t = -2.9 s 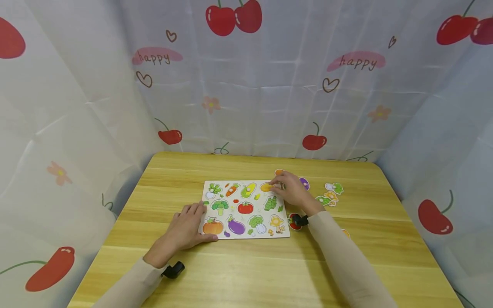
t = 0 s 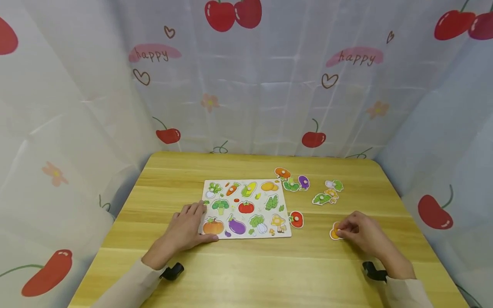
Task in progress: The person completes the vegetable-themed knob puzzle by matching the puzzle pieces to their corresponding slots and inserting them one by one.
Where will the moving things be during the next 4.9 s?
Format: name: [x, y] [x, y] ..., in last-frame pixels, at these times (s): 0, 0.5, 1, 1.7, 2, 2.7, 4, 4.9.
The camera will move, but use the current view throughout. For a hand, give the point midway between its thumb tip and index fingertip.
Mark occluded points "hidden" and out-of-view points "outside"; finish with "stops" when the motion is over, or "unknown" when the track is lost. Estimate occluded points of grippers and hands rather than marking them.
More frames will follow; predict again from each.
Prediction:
orange potato puzzle piece: [337, 231] [332, 231] [322, 221] [292, 192] [284, 187] [270, 185] stops
right hand: [339, 233] [335, 232] [324, 222] [296, 193] [288, 189] [275, 184] stops

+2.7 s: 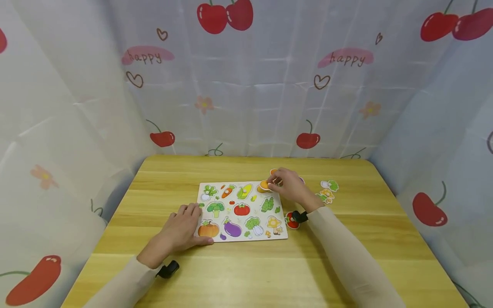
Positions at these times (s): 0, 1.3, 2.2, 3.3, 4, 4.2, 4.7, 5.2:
right hand: [270, 185] [266, 188] [269, 189] [300, 189] [289, 184] [288, 187] stops

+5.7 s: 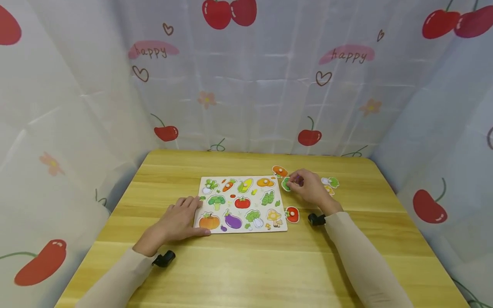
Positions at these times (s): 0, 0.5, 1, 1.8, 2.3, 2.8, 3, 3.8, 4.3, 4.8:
green broccoli puzzle piece: [288, 184] [278, 183] [256, 187] [232, 192] [220, 199] [216, 200] stops
right hand: [291, 183] [279, 184] [259, 187] [234, 194] [222, 199] [217, 201] [216, 201] [224, 197] [242, 191] [259, 192]

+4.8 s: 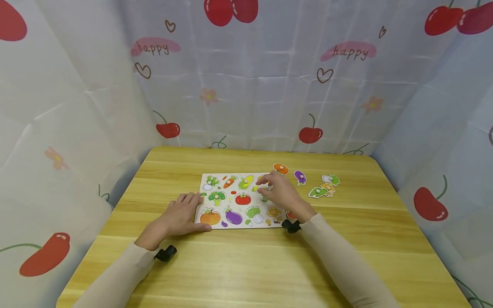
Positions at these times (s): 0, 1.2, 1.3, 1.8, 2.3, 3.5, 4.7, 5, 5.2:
red tomato puzzle piece: [290, 215] [290, 215] [290, 215] [292, 211] [292, 211] [289, 207] [258, 200] [251, 199] [247, 199]
right hand: [260, 189] [288, 203] [289, 205] [292, 211] [293, 212] [291, 206] [261, 198] [253, 197] [249, 198]

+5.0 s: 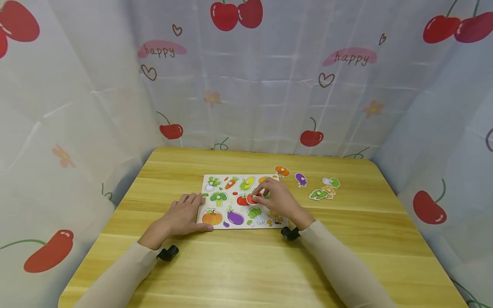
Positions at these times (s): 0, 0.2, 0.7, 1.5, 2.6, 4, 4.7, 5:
right hand: [255, 198] [251, 198] [246, 199] [245, 199] [251, 200] [256, 197] [274, 195] [282, 192]

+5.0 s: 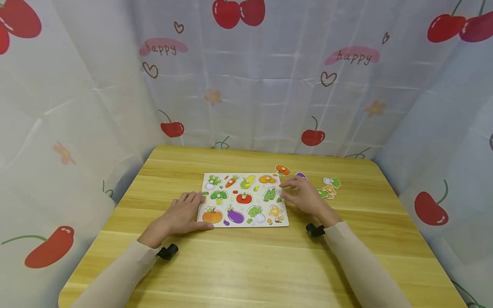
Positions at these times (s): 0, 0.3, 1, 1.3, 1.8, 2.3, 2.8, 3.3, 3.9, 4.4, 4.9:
green pea pod puzzle piece: [321, 193] [321, 193] [321, 193] [321, 193] [318, 195] [317, 195] [318, 195] [314, 193] [310, 193] [302, 193] [281, 194]
right hand: [283, 192] [289, 191] [305, 189] [311, 189] [320, 191] [319, 194] [319, 194] [316, 193] [311, 193] [302, 191] [283, 193]

